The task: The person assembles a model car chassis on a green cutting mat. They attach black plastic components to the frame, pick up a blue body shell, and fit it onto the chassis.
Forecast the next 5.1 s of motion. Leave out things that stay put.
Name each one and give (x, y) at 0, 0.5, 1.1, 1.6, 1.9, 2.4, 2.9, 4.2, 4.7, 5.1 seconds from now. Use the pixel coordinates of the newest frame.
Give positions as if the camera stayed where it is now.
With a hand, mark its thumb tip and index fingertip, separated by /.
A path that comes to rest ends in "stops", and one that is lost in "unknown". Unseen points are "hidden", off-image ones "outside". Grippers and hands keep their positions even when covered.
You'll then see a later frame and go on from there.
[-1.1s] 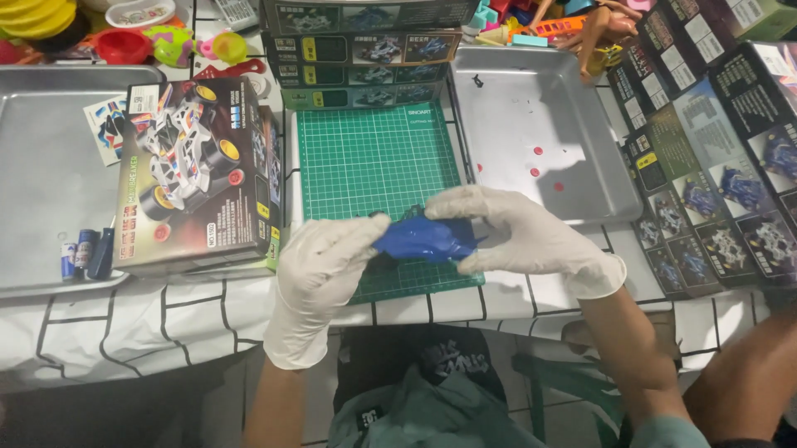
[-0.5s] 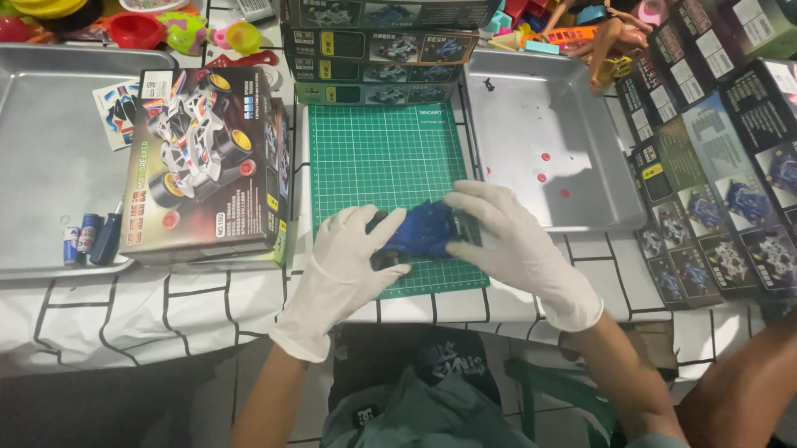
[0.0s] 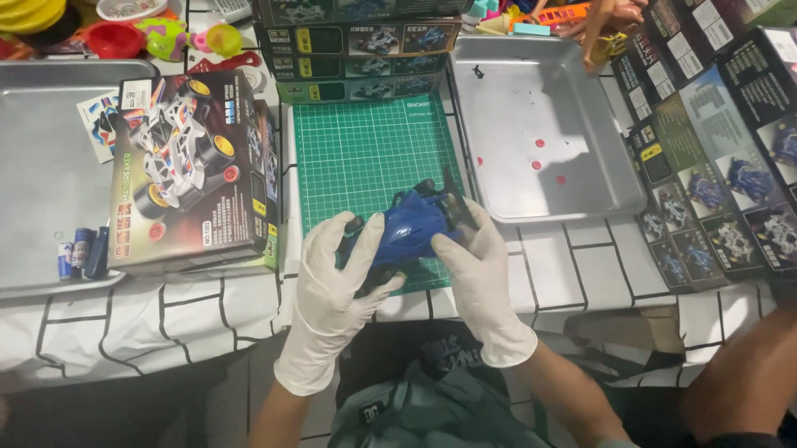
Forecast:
blue model car with black chassis: (408, 230) (408, 262) (402, 273) (406, 286) (424, 298) (432, 316) (437, 318) (448, 335) (446, 335) (431, 318)
left hand: (407, 275)/(382, 220) (433, 303)/(418, 256) (417, 297)/(410, 259) (415, 310)/(411, 270) (426, 321)/(421, 275) (433, 340)/(410, 283) (436, 345)/(417, 290) (451, 362)/(436, 306) (447, 331)/(436, 304) (438, 327)/(430, 298)
right hand: (426, 245)/(451, 196) (416, 274)/(460, 212) (434, 265)/(439, 254) (445, 274)/(445, 267) (457, 281)/(457, 267) (448, 325)/(465, 290) (450, 335)/(466, 297) (461, 351)/(479, 324) (457, 351)/(477, 330) (449, 322)/(458, 301)

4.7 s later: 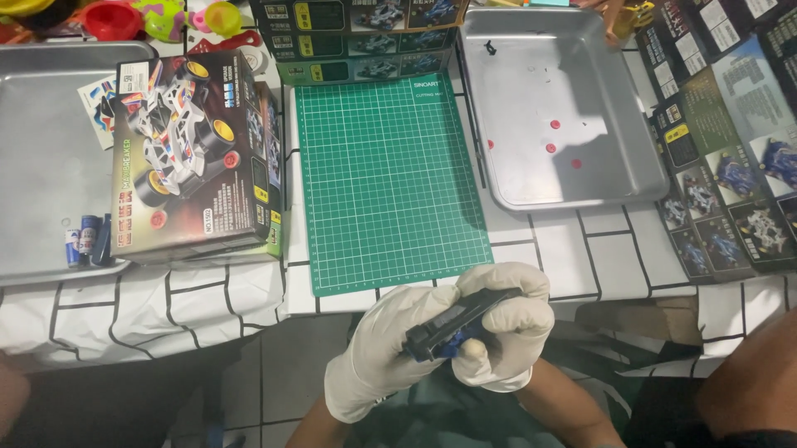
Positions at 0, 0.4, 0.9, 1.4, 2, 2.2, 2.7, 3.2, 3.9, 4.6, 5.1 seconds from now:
blue model car with black chassis: (456, 327) (439, 309) (428, 299) (427, 301) (443, 328) (439, 322) (348, 289) (394, 328) (412, 332) (412, 306) (414, 296)
left hand: (457, 322)/(445, 295) (447, 319)/(440, 288) (426, 301)/(421, 262) (432, 314)/(427, 266) (446, 341)/(442, 290) (440, 344)/(441, 286) (377, 311)/(351, 272) (406, 323)/(398, 303) (400, 324)/(395, 305) (399, 306)/(386, 279) (403, 294)/(389, 261)
right hand: (467, 345)/(489, 322) (459, 314)/(468, 292) (450, 287)/(447, 280) (457, 280)/(459, 282) (474, 306)/(468, 309) (493, 303)/(483, 309) (568, 148)/(563, 107) (504, 61)/(486, 63) (502, 60)/(487, 58) (487, 269)/(508, 258) (454, 298)/(483, 280)

